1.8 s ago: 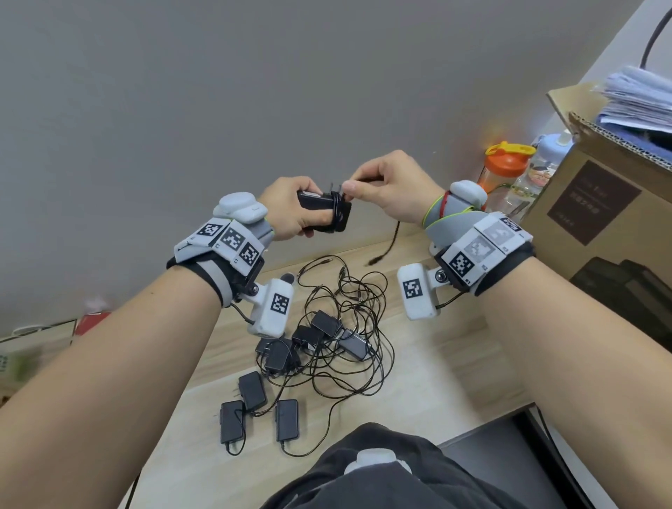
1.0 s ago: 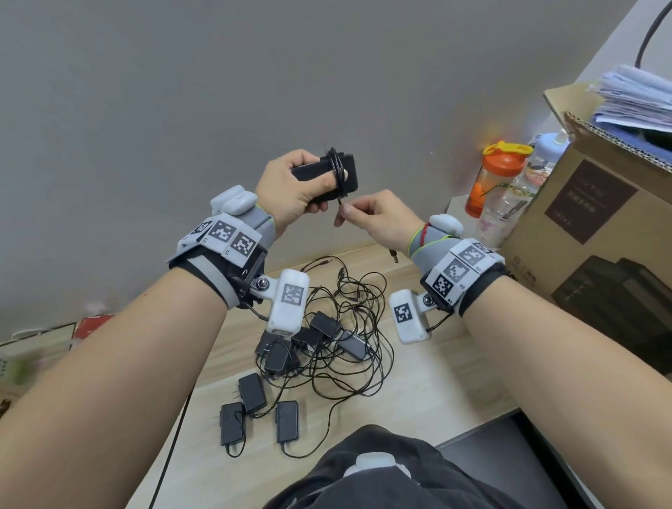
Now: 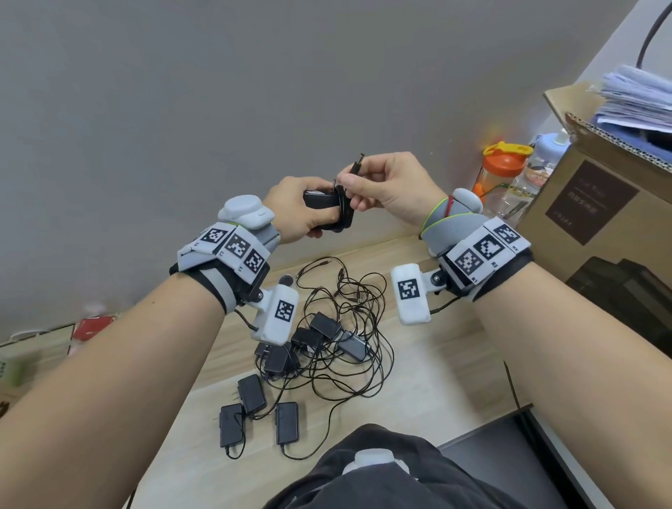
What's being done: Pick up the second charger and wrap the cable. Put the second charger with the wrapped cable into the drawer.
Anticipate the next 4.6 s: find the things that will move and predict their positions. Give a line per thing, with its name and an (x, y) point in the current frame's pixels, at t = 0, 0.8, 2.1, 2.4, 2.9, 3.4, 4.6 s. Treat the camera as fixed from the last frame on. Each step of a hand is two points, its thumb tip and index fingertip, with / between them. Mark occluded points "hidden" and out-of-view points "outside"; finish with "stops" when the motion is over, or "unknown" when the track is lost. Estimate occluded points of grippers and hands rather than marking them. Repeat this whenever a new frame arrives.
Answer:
black charger with cable: (330, 208) (325, 184) (330, 197) (333, 209) (340, 222) (342, 222) (412, 327)
left hand: (341, 213)/(344, 196) (322, 183)/(317, 170) (324, 179)/(332, 191) (341, 171)/(335, 204) (358, 204)/(344, 218) (363, 213)/(354, 219) (404, 297)/(402, 315)
right hand: (343, 181)/(342, 182) (337, 192)/(352, 177) (344, 183)/(335, 171) (348, 184)/(353, 181) (352, 180)/(360, 177) (350, 186)/(358, 193) (409, 320)/(407, 322)

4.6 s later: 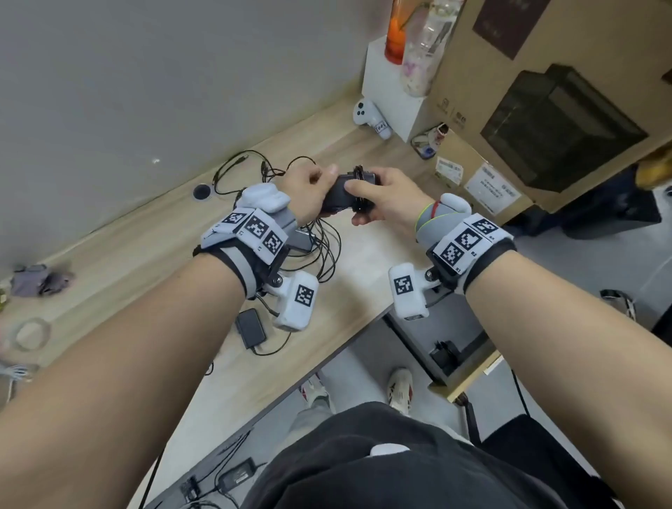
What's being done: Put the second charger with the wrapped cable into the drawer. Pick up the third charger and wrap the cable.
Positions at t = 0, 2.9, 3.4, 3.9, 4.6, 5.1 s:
black charger with cable: (350, 191) (458, 336) (457, 335) (455, 345) (455, 345) hidden
right hand: (346, 189)/(344, 191) (467, 333)/(465, 323) (467, 334)/(467, 317) (454, 301)/(452, 300) (319, 262)/(321, 269) (284, 284)/(280, 290)

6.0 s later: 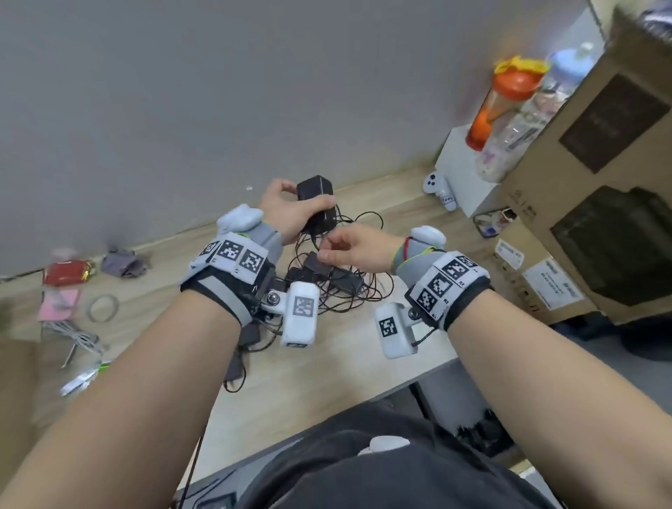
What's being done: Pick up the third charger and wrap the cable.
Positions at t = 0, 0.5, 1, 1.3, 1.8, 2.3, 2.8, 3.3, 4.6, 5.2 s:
black charger with cable: (317, 204) (343, 152) (350, 169) (348, 163) (338, 168) (366, 171) (357, 123) (348, 161) (339, 154) (377, 162)
left hand: (334, 197)/(303, 192) (354, 147)/(336, 121) (365, 140)/(351, 171) (367, 135)/(355, 164) (362, 161)/(337, 168) (392, 171)/(365, 170) (380, 120)/(350, 124) (366, 164)/(337, 162) (359, 155)/(324, 153) (399, 171)/(361, 159)
right hand: (318, 255)/(325, 263) (345, 195)/(350, 216) (365, 147)/(365, 180) (367, 146)/(370, 178) (378, 153)/(383, 164) (370, 131)/(380, 140) (363, 151)/(354, 175) (361, 132)/(369, 151) (351, 157)/(354, 169) (378, 131)/(382, 146)

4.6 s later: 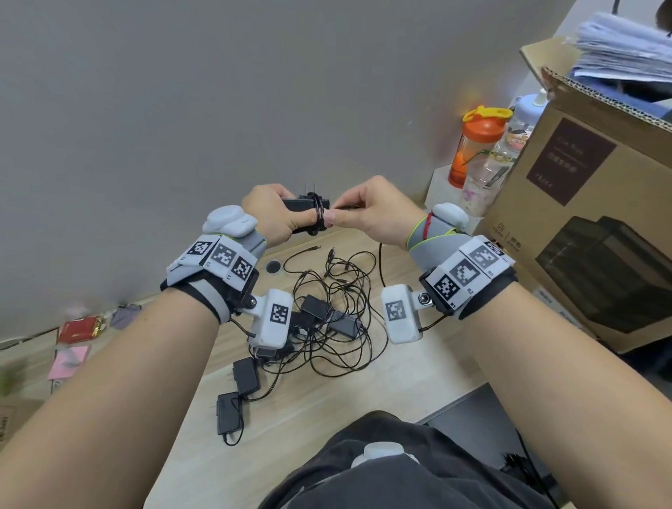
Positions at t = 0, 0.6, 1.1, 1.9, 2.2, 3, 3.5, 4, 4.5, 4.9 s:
black charger with cable: (307, 213) (338, 218) (312, 189) (334, 219) (341, 208) (305, 185) (316, 202) (321, 201) (328, 192) (332, 195)
left hand: (330, 209)/(300, 209) (361, 224)/(329, 214) (335, 182)/(304, 186) (359, 224)/(326, 214) (365, 211)/(330, 203) (334, 177)/(297, 182) (333, 204)/(309, 196) (331, 191)/(326, 185) (324, 185)/(322, 173) (328, 188)/(325, 175)
right hand: (321, 213)/(325, 223) (345, 188)/(349, 200) (324, 214)/(324, 231) (342, 177)/(349, 184) (343, 176)/(347, 199) (328, 219)/(326, 230) (337, 184)/(333, 187) (330, 187)/(340, 174) (328, 200)/(342, 197) (331, 193)/(351, 202)

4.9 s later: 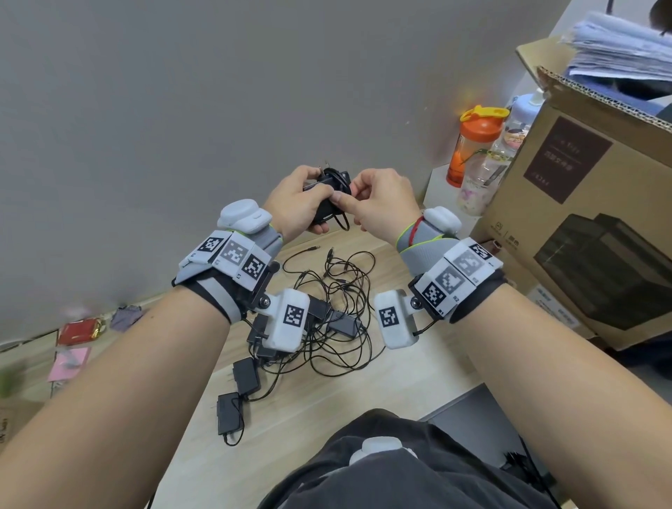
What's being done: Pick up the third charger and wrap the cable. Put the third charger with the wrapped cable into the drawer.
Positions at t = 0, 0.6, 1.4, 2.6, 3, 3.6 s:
black charger with cable: (331, 194) (330, 200) (334, 218) (360, 266) (392, 306) (487, 393)
left hand: (327, 187)/(324, 175) (327, 189)/(331, 185) (357, 199)/(340, 214) (367, 231)/(357, 256) (394, 273)/(383, 296) (473, 386)/(480, 391)
right hand: (330, 193)/(350, 201) (342, 189)/(346, 172) (349, 179)/(358, 177) (363, 245)/(354, 259) (390, 280)/(381, 293) (489, 398)/(486, 374)

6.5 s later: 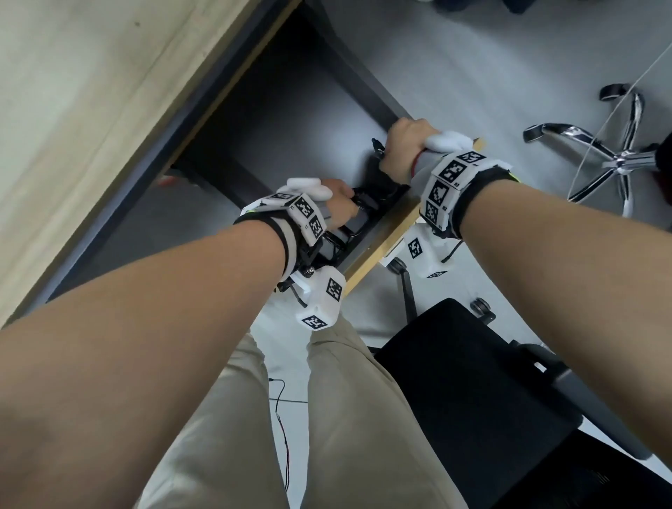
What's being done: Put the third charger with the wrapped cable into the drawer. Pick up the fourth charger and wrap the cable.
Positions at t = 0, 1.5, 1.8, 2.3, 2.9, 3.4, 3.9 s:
left hand: (352, 208)/(352, 197) outside outside unknown
right hand: (393, 161)/(394, 155) outside outside unknown

